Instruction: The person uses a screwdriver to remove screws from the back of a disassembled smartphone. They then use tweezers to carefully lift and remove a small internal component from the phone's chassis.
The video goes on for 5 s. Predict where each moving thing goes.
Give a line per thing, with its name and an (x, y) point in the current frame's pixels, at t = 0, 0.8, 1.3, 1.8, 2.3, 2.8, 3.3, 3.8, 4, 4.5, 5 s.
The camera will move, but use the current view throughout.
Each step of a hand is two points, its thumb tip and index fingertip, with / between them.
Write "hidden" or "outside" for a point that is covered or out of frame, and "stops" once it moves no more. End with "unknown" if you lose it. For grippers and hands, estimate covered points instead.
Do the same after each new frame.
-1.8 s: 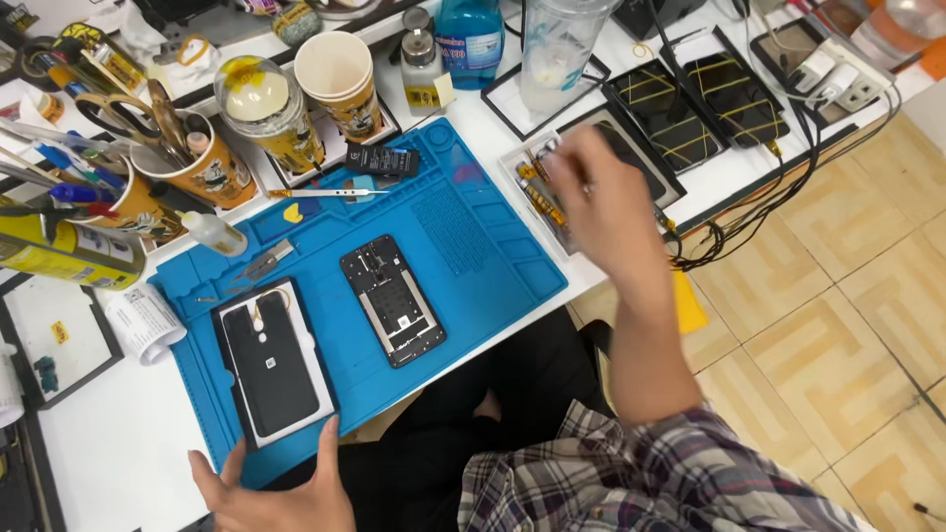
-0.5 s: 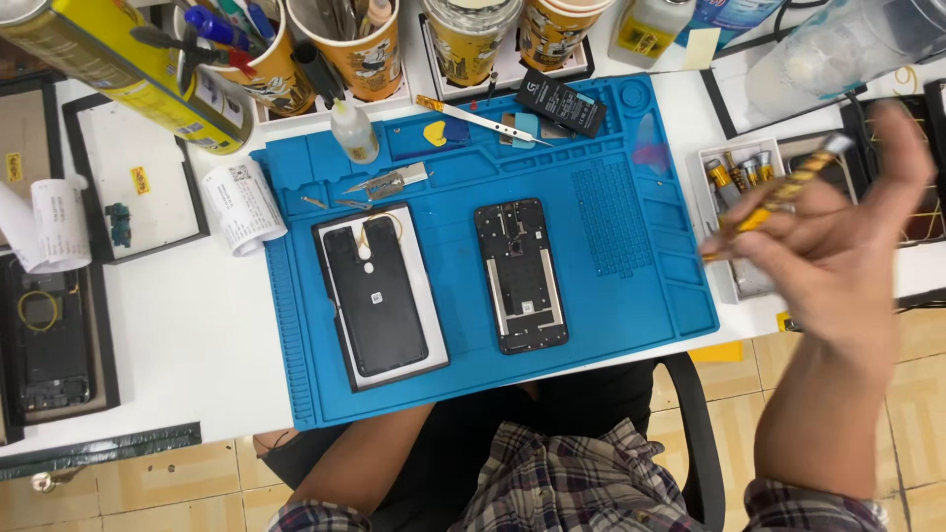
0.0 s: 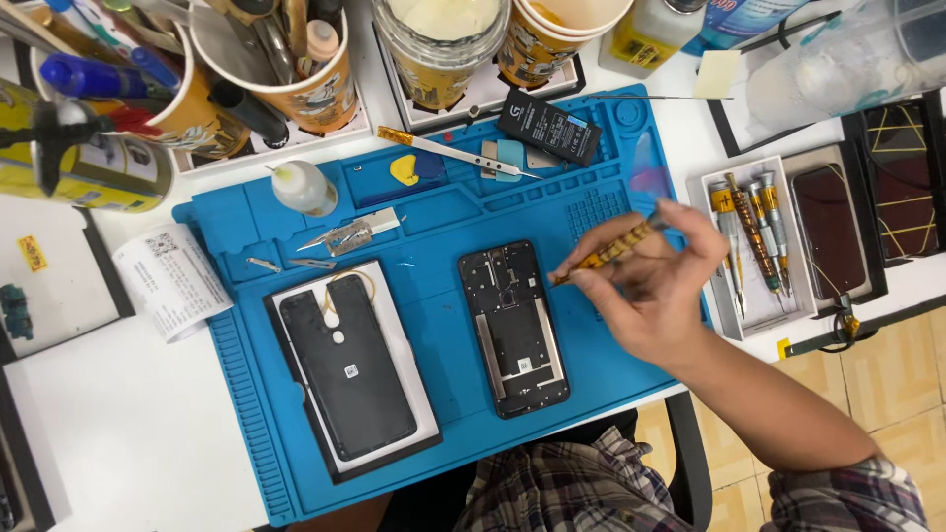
short yellow-wrapped screwdriver: (610, 250) (569, 303) (562, 332) (573, 340) (585, 341) (581, 327) (569, 313) (613, 295) (634, 273) (546, 235) (550, 271)
left hand: (489, 386)/(488, 369) (552, 406)/(555, 391) (616, 521)/(621, 510) (485, 455)/(477, 476) (424, 365)/(332, 350) (543, 276)/(548, 233) (505, 304)/(526, 272) (549, 355)/(541, 338) (534, 356)/(521, 351) (445, 395)/(440, 362) outside
right hand: (582, 279)/(656, 221) (584, 322)/(570, 299) (564, 326)/(557, 318) (577, 328)/(575, 310) (575, 351)/(580, 332) (570, 343)/(575, 311) (567, 333)/(575, 291) (591, 318)/(662, 256) (602, 298)/(696, 236) (539, 262)/(578, 192) (522, 292)/(556, 269)

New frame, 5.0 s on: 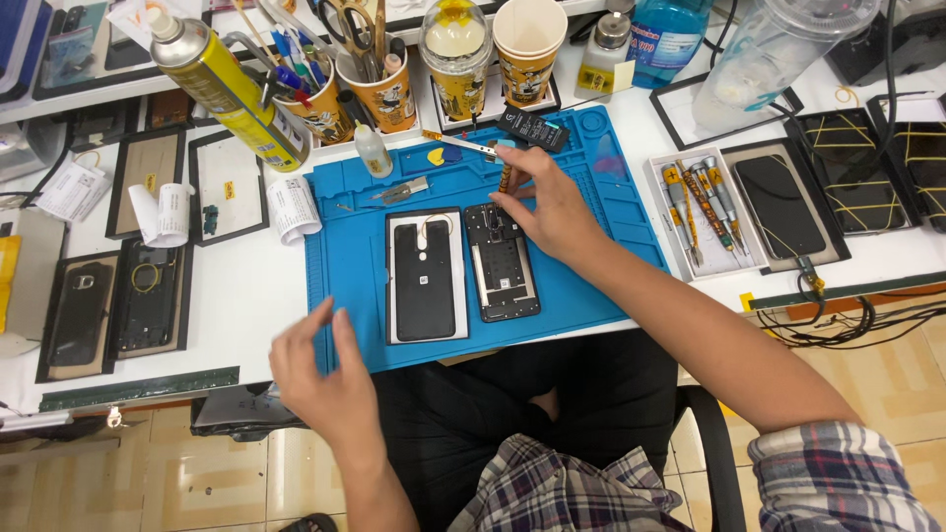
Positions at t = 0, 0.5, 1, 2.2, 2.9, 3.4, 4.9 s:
short yellow-wrapped screwdriver: (506, 176) (503, 174) (505, 162) (490, 166) (493, 171) (492, 169) (518, 191)
left hand: (337, 319)/(329, 310) (370, 332)/(377, 317) (393, 332)/(379, 298) (506, 196)/(511, 157) (441, 140)/(487, 119) (455, 139)/(491, 116) (433, 246)/(438, 241)
right hand: (496, 205)/(499, 158) (489, 198)/(491, 150) (499, 184)/(505, 137) (493, 176)/(479, 153) (497, 172)/(480, 155) (494, 175)/(480, 152) (500, 216)/(493, 196)

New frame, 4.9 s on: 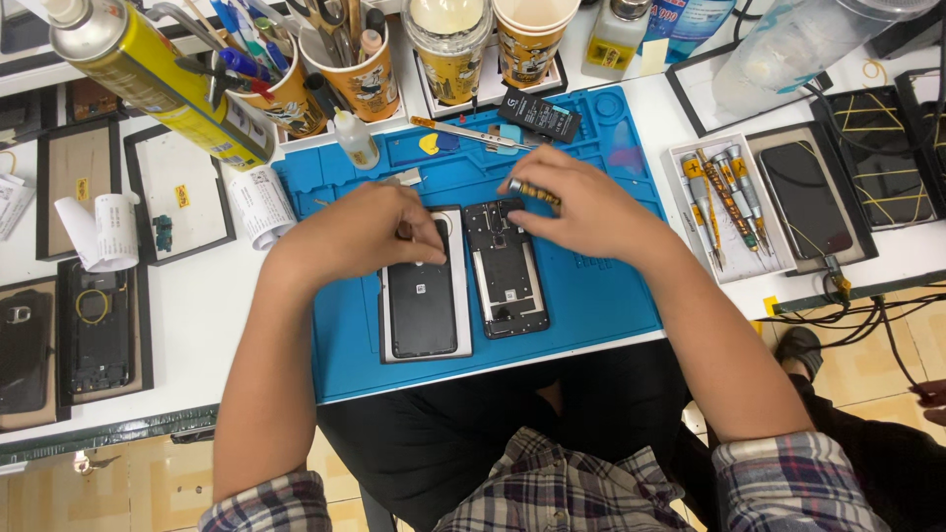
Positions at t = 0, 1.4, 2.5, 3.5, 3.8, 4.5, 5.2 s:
short yellow-wrapped screwdriver: (535, 194) (768, 172) (741, 194) stops
long orange-wrapped pry tool with green collar: (732, 204) (732, 204) (825, 147) (670, 242) (665, 258) (661, 257) (637, 239)
opened black smartphone chassis: (506, 269) (506, 269) (523, 283) (519, 273) (519, 272) (520, 273) (522, 265)
left hand: (441, 264)/(445, 255) (570, 302)/(533, 202) (484, 336)/(533, 252) (522, 323)/(533, 247) (523, 325)/(532, 246) (523, 326)/(533, 246) (547, 327)/(539, 255)
right hand: (516, 225)/(506, 200) (756, 190)/(781, 166) (805, 183)/(804, 191) (626, 268)/(646, 251) (619, 274)/(637, 260) (615, 276)/(634, 261) (589, 267)/(596, 258)

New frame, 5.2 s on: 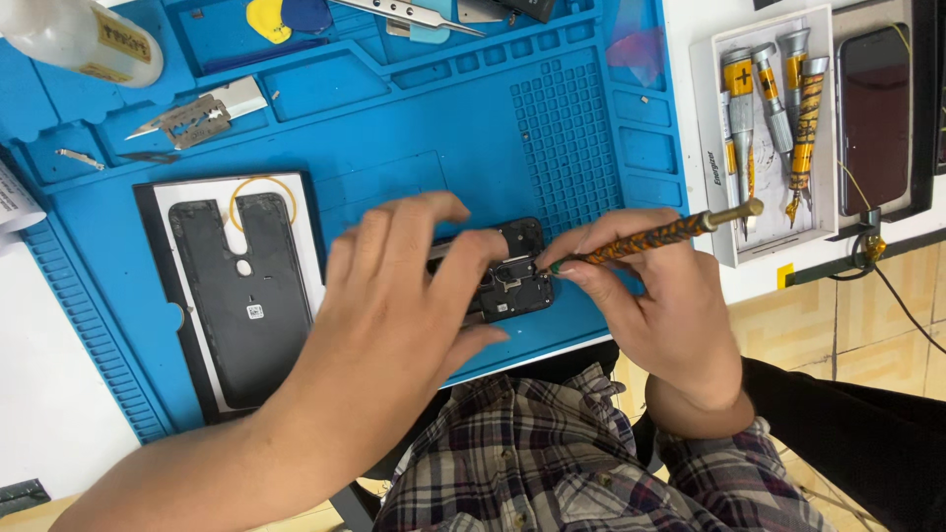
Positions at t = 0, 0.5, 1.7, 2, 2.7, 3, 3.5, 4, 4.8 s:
long orange-wrapped pry tool with green collar: (650, 238) (663, 231) (648, 355) (674, 324) (681, 300) (679, 314) (642, 345) (672, 309) (675, 289)
opened black smartphone chassis: (466, 278) (470, 278) (468, 272) (468, 275) (465, 275) (464, 275) (464, 276) (467, 273) (508, 255)
left hand: (503, 350)/(493, 261) (515, 334)/(512, 284) (517, 320)/(517, 286) (518, 323)/(516, 288) (517, 325)/(518, 286) (518, 326)/(517, 287) (520, 324)/(519, 292) (517, 327)/(508, 294) (518, 330)/(533, 305)
right hand: (570, 274)/(579, 253) (585, 265)/(591, 241) (564, 322)/(592, 314) (581, 309)/(613, 300) (598, 290)/(625, 289) (600, 305)/(613, 294) (563, 319)/(580, 304) (580, 297)/(611, 291) (579, 288)/(591, 283)

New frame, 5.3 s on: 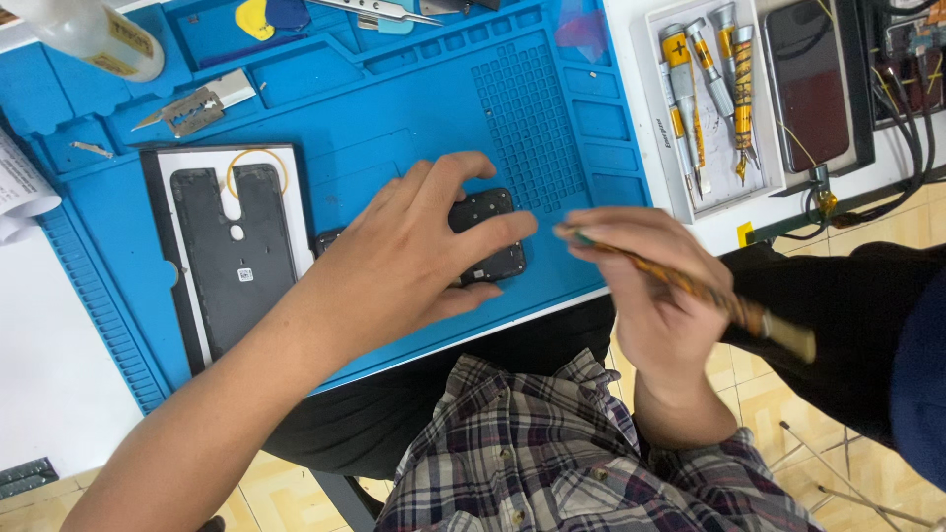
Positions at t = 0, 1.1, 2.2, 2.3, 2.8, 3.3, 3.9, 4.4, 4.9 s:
long orange-wrapped pry tool with green collar: (683, 284) (569, 223) (551, 231) (551, 230) (547, 231) (552, 229) (560, 225) (570, 237) (554, 247)
opened black smartphone chassis: (466, 229) (421, 242) (431, 240) (431, 240) (442, 212) (451, 204) (451, 233) (444, 240) (444, 242)
left hand: (491, 295)/(528, 227) (461, 286)/(468, 196) (463, 279)/(471, 215) (464, 280)/(471, 219) (472, 273)/(486, 231) (473, 276)/(497, 231) (471, 272)/(480, 232) (469, 283)/(481, 236) (467, 284)/(481, 235)
right hand: (598, 249)/(586, 242) (597, 226)/(506, 230) (568, 225)/(500, 232) (568, 224)/(504, 233) (561, 229)/(505, 231) (560, 230)/(507, 230) (574, 223)/(511, 227) (572, 237)/(508, 241) (557, 241)/(504, 240)

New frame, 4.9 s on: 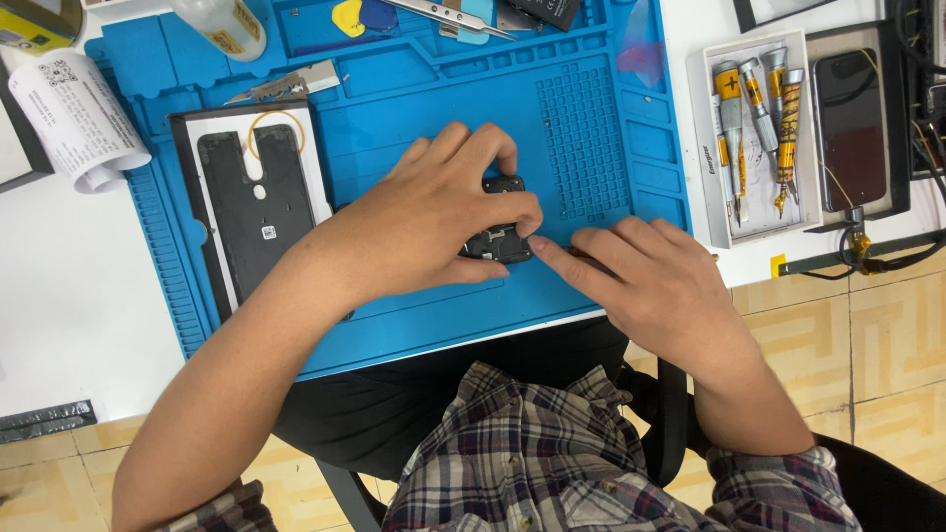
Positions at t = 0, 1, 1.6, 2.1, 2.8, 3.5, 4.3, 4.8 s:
long orange-wrapped pry tool with green collar: (588, 256) (672, 241) (622, 167) (614, 180) (606, 167) (681, 66) (766, 110) (784, 143)
opened black smartphone chassis: (485, 239) (483, 231) (424, 239) (424, 236) (426, 235) (438, 237) stops
left hand: (500, 283)/(522, 235) (493, 279)/(523, 231) (505, 267)/(516, 176) (502, 268)/(511, 180) (504, 271)/(507, 184) (463, 226)/(453, 190) (462, 205)/(452, 205) (270, 257)/(216, 212)
right hand: (591, 251)/(542, 244) (695, 210)/(696, 186) (565, 217)/(550, 213) (554, 228)/(536, 222) (548, 220)/(527, 218) (653, 114)/(634, 140) (751, 166)/(785, 160) (640, 245)/(640, 231)

